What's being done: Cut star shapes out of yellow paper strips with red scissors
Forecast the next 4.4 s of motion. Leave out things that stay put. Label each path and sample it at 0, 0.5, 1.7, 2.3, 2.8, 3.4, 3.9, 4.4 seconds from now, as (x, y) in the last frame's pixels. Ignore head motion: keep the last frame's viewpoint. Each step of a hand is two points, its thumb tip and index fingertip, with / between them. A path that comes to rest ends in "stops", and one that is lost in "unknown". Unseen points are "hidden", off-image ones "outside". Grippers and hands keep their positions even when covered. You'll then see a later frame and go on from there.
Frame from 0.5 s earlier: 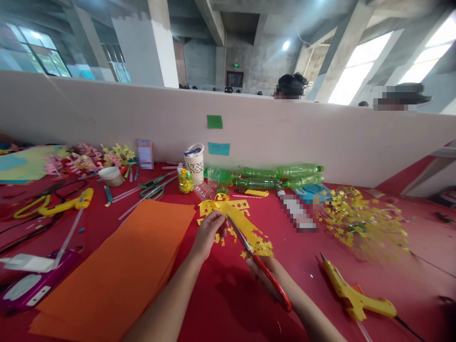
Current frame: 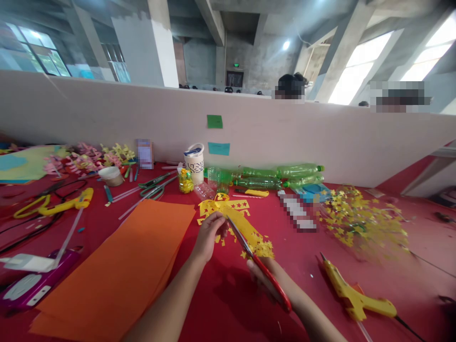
yellow paper strip: (242, 224) (244, 223) (238, 210) (240, 209) (239, 209) (237, 226) (231, 230) (230, 232)
left hand: (225, 218)/(224, 223) (226, 219)/(224, 224) (225, 221)/(225, 231) (227, 222)/(226, 232) (226, 222)/(226, 232) (222, 218)/(222, 226) stops

